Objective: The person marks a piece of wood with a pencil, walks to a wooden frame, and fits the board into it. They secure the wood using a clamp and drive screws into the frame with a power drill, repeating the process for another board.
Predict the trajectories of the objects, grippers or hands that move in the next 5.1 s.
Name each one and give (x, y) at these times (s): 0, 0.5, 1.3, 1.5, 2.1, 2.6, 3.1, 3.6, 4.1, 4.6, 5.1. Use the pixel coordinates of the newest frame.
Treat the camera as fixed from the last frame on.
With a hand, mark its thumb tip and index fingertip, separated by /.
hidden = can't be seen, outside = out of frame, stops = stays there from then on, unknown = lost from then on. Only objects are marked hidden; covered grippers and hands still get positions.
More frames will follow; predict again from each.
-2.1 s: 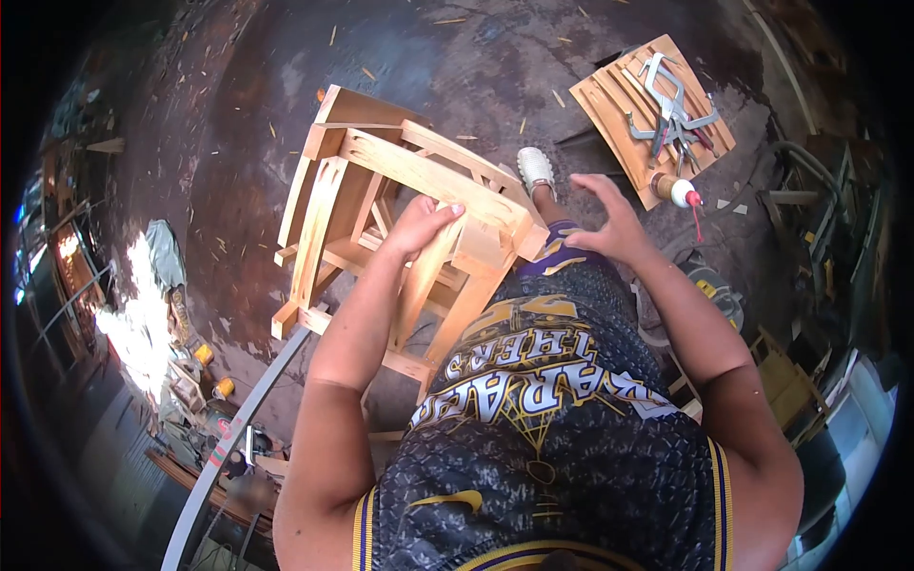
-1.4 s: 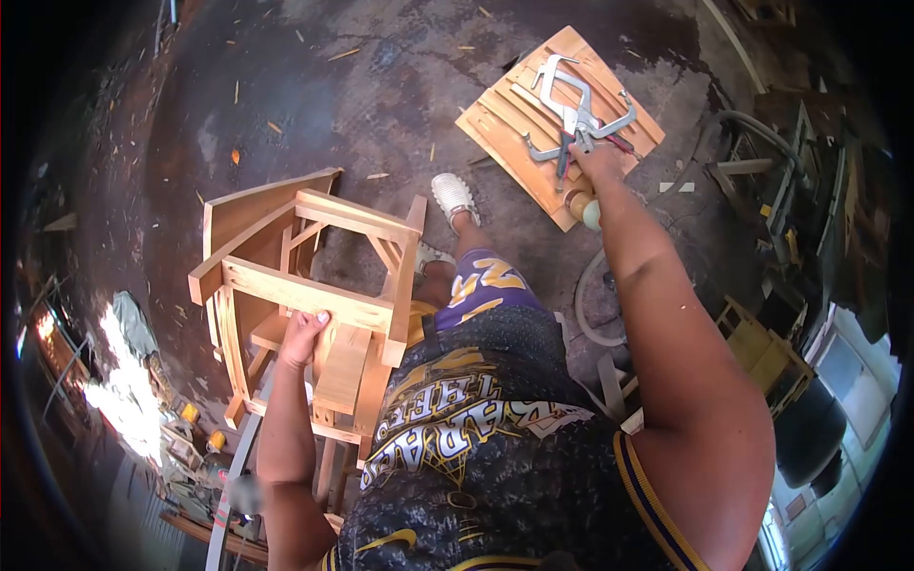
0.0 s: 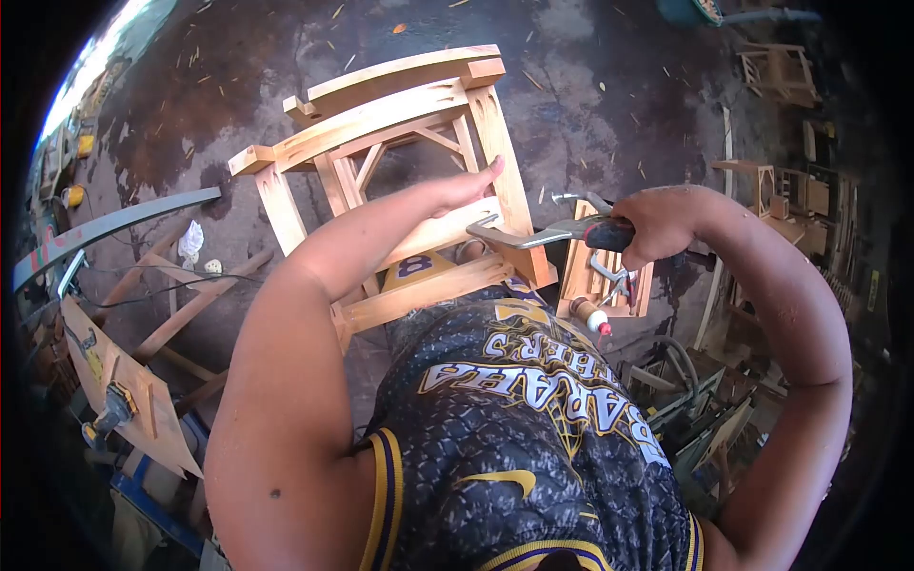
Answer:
locking C-clamp with black handle: (564, 231) (542, 227) (551, 223) (552, 224) (553, 225) (557, 230) (556, 229) (560, 229) (565, 233) (567, 237) (573, 240)
wooden board with pocket holes: (443, 231) (437, 228) (445, 227) (446, 226) (441, 232) (435, 236) (432, 235) (433, 236) (437, 238) (446, 239) (468, 252)
left hand: (502, 161)/(510, 192) (505, 162)/(514, 194) (509, 172)/(508, 203) (512, 183)/(503, 214) (506, 210)/(497, 218) (510, 216)/(505, 218) (509, 212)/(507, 216) (508, 211)/(501, 216) (505, 210)/(487, 216) stops
right hand: (629, 263)/(632, 238) (601, 258)/(611, 237) (608, 265)/(621, 254) (610, 260)/(620, 252) (611, 272)/(621, 255) (634, 262)/(631, 257) (635, 259)/(633, 253) (629, 262)/(627, 256) (631, 264)/(630, 256) (636, 269)/(629, 257) (637, 275)/(638, 250)

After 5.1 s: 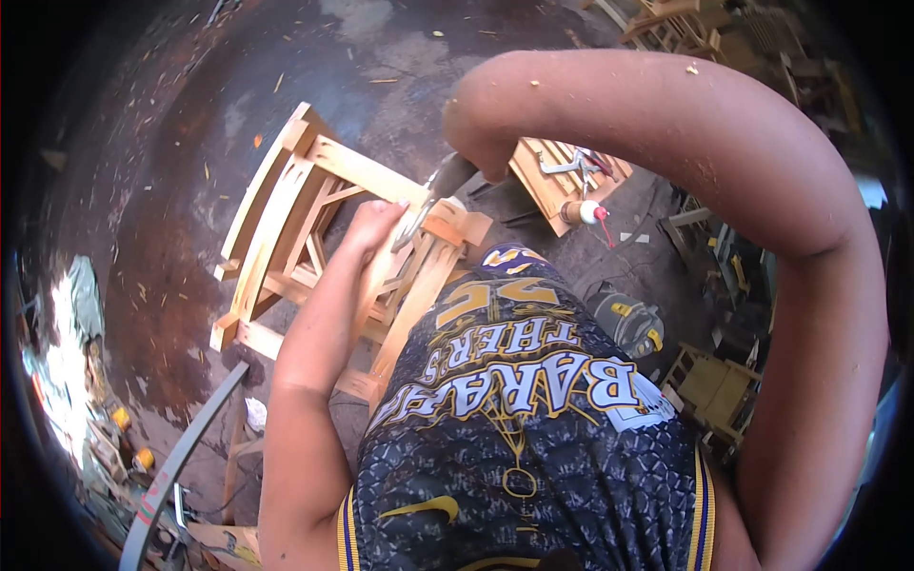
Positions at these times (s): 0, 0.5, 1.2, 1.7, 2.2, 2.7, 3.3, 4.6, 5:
locking C-clamp with black handle: (437, 193) (424, 167) (275, 197) stops
wooden board with pocket holes: (380, 271) (364, 263) (290, 267) (244, 331) (225, 438) (248, 474) hidden hidden hidden
left hand: (406, 205)/(406, 221) (381, 204)/(384, 216) (291, 211)/(296, 203) (266, 239)/(267, 242) (224, 378)/(237, 377) (274, 505)/(271, 504) (246, 557)/(244, 557) (246, 559)/(247, 560) (240, 569)/(239, 569)
right hand: (502, 169)/(494, 146) (474, 142)/(467, 92) (553, 217)/(541, 188) (425, 182)/(423, 185) (321, 265)/(324, 253) (275, 472)/(272, 452) (239, 558)/(236, 555) (231, 565)/(226, 562) (231, 564)/(227, 562)

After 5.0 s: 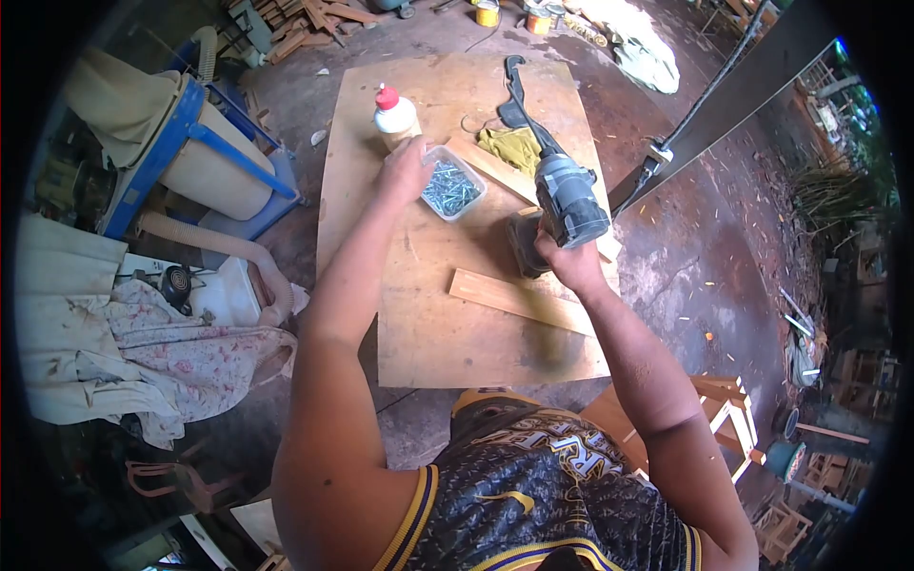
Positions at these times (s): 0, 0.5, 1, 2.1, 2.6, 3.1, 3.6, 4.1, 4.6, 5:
gray and yellow cordless drill: (561, 211) (562, 209) (562, 209) (561, 209) (560, 208) (560, 209) (571, 208) (701, 447) (715, 530) (699, 546)
small metal screw: hidden hidden hidden hidden hidden hidden (451, 155) (718, 282) (787, 432) (768, 469)
left hand: (435, 156)/(432, 150) (448, 195)/(450, 186) (439, 184)/(447, 178) (426, 186)/(432, 183) (425, 191)/(432, 186) (430, 191)/(433, 187) (451, 150)/(455, 147) (715, 269)/(721, 275) (790, 426)/(789, 428) (773, 468)/(770, 467)
right hand: (541, 235)/(542, 220) (542, 234)/(544, 218) (542, 234)/(545, 215) (541, 235)/(545, 216) (540, 234)/(546, 215) (541, 234)/(547, 216) (551, 234)/(554, 214) (695, 450)/(715, 411) (713, 529)/(738, 516) (699, 546)/(719, 538)

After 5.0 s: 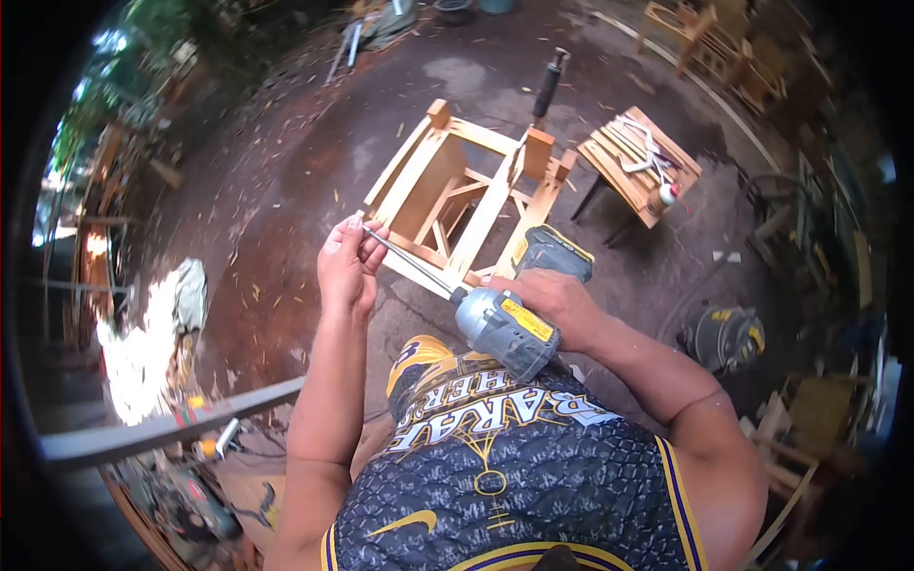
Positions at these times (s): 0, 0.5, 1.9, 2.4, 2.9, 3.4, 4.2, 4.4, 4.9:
gray and yellow cordless drill: (523, 307) (483, 272) (501, 255) stops
small metal screw: (361, 226) (482, 182) (517, 174) hidden hidden hidden hidden hidden hidden
left hand: (353, 220)/(359, 220) (477, 171)/(483, 177) (514, 160)/(517, 171) (507, 151)/(498, 153) (512, 165)/(519, 169) stops
right hand: (517, 320)/(493, 283) (475, 286)/(479, 250) (494, 252)/(501, 241) (494, 253)/(498, 245) (495, 252)/(500, 247) (496, 250)/(500, 249) stops

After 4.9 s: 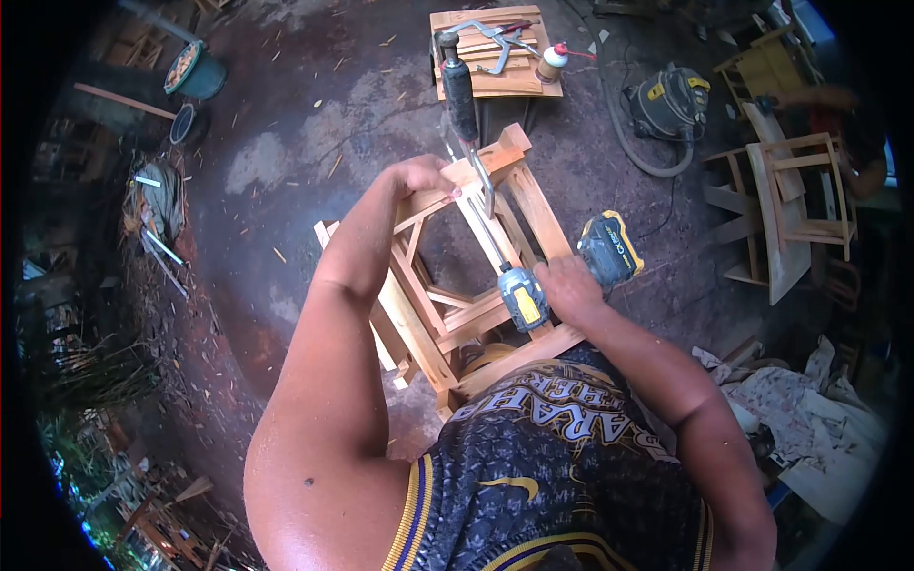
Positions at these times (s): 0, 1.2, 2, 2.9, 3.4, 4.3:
left hand: (459, 196)/(460, 192) (456, 193)/(459, 182) (521, 193)/(518, 190) (517, 191)/(514, 186) (522, 191)/(518, 184) (545, 208)/(534, 186)
right hand: (548, 281)/(547, 276) (549, 279)/(544, 270) (556, 293)/(539, 265) (552, 299)/(529, 260) (554, 294)/(532, 259) (556, 303)/(532, 265)

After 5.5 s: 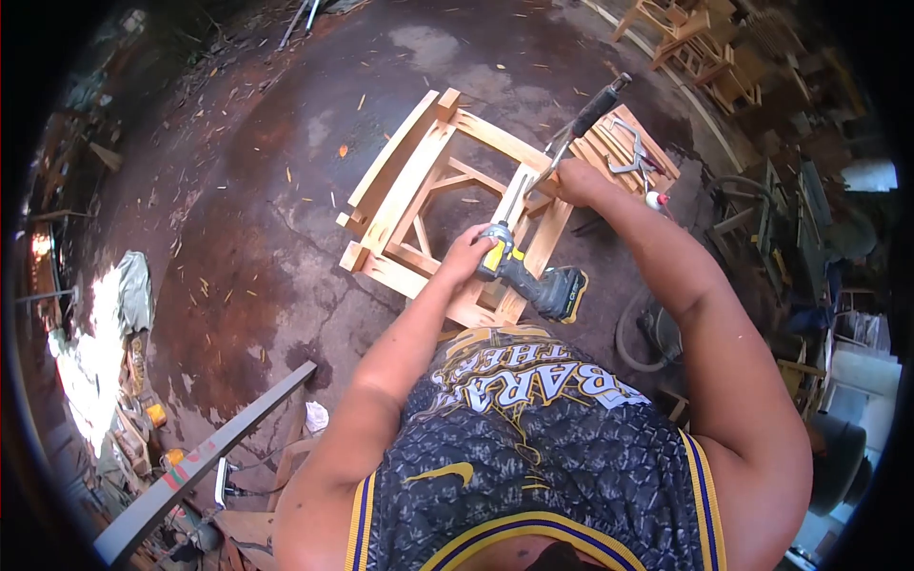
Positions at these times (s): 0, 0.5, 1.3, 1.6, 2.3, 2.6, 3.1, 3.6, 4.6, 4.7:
short wooden spacer block: (554, 183) (555, 183) (557, 176) (557, 184) (560, 181) (567, 170) (564, 175) (586, 182) (511, 320) (511, 320)
left hand: (493, 240)/(494, 227) (492, 239)/(495, 230) (493, 245)/(494, 235) (493, 242)/(494, 234) (492, 236)/(493, 229) (491, 239)/(494, 234) (493, 241)/(494, 234) (493, 240)/(494, 235) (492, 264)/(463, 251) (488, 267)/(459, 254)
right hand: (555, 189)/(562, 183) (557, 197)/(558, 194) (572, 175)/(571, 171) (569, 194)/(572, 185) (578, 184)/(582, 176) (576, 166)/(578, 158) (571, 185)/(570, 175) (597, 189)/(601, 174) (640, 170)/(636, 170) (641, 169)/(632, 170)

